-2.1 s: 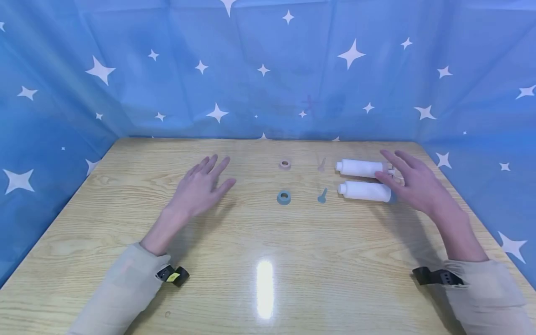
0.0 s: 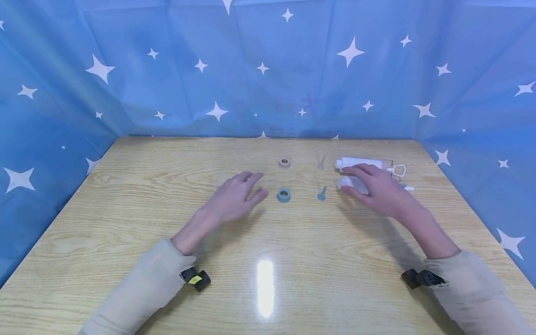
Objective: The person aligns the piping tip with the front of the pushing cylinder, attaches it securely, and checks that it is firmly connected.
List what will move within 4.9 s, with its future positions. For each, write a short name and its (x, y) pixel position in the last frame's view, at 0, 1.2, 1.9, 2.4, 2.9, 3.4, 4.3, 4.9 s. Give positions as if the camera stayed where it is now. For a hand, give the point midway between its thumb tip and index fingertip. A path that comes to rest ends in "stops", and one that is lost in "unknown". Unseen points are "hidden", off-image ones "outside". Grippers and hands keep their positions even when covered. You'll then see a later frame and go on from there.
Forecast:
teal coupler ring: (284, 195) (284, 195) (284, 194) (283, 196) (283, 196) (284, 193) (285, 187) (287, 182)
teal piping tip: (322, 195) (322, 195) (322, 195) (322, 194) (322, 194) (323, 189) (325, 179) (322, 173)
left hand: (271, 183) (284, 188) (294, 192) (295, 197) (295, 198) (294, 195) (293, 188) (295, 184)
right hand: (349, 181) (334, 189) (331, 191) (329, 196) (329, 194) (332, 189) (332, 182) (329, 177)

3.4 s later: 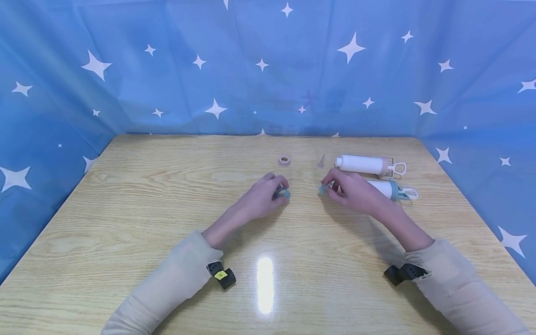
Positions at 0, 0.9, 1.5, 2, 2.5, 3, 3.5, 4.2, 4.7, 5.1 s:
teal coupler ring: (284, 192) (285, 185) (287, 181) (291, 176) (291, 172) (292, 173) (294, 178) (296, 179) stops
teal piping tip: (323, 188) (325, 178) (322, 172) (320, 171) (318, 170) (316, 172) (312, 177) (311, 181) (308, 183) (306, 184)
left hand: (294, 193) (293, 187) (295, 182) (299, 178) (298, 175) (299, 175) (301, 179) (303, 181) stops
right hand: (333, 188) (332, 180) (330, 175) (327, 174) (324, 174) (323, 177) (320, 180) (317, 184) (316, 185) (315, 188)

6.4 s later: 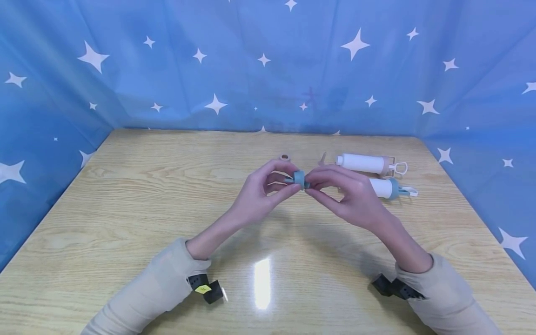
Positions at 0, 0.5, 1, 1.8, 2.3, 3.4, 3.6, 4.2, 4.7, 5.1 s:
teal coupler ring: (299, 179) (300, 179) (302, 180) (305, 184) (306, 185) (308, 188) (308, 189) (308, 189) (307, 188) (305, 186)
teal piping tip: (297, 182) (297, 182) (297, 180) (296, 182) (294, 182) (293, 192) stops
left hand: (305, 181) (306, 181) (307, 182) (310, 186) (311, 187) (313, 190) (313, 190) (314, 191) (312, 191) (311, 188)

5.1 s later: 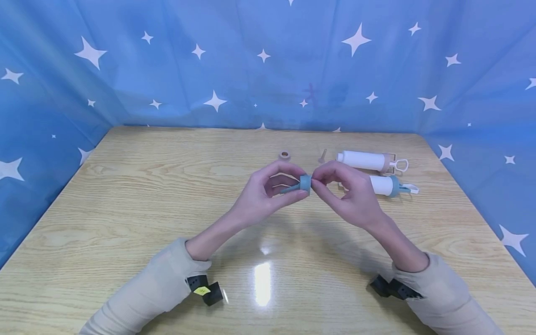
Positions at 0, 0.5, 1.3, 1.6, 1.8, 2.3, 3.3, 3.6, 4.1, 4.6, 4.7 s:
right hand: (320, 182) (325, 176) (344, 161) (345, 163) (344, 168) (347, 169) (357, 172) (360, 173) (365, 178) (370, 181) (370, 181)

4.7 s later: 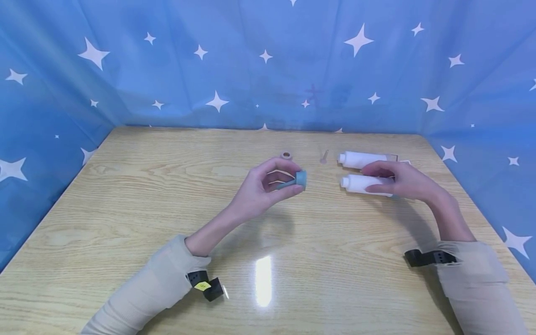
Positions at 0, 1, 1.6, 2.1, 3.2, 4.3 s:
white piping cylinder with teal end: (375, 185) (376, 186) (375, 186) (373, 181) (372, 172) (360, 177)
right hand: (372, 182) (372, 188) (370, 187) (371, 182) (370, 173) (359, 181)

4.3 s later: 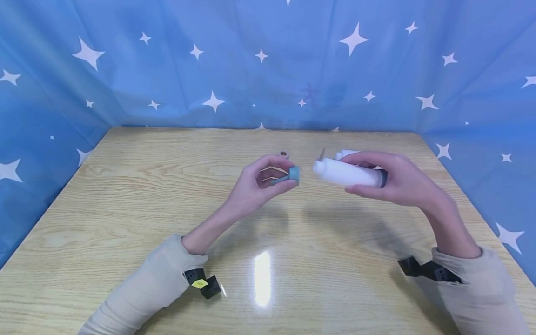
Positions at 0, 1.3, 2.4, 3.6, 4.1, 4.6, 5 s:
white piping cylinder with teal end: (355, 175) (343, 185) stops
right hand: (355, 178) (342, 189) stops

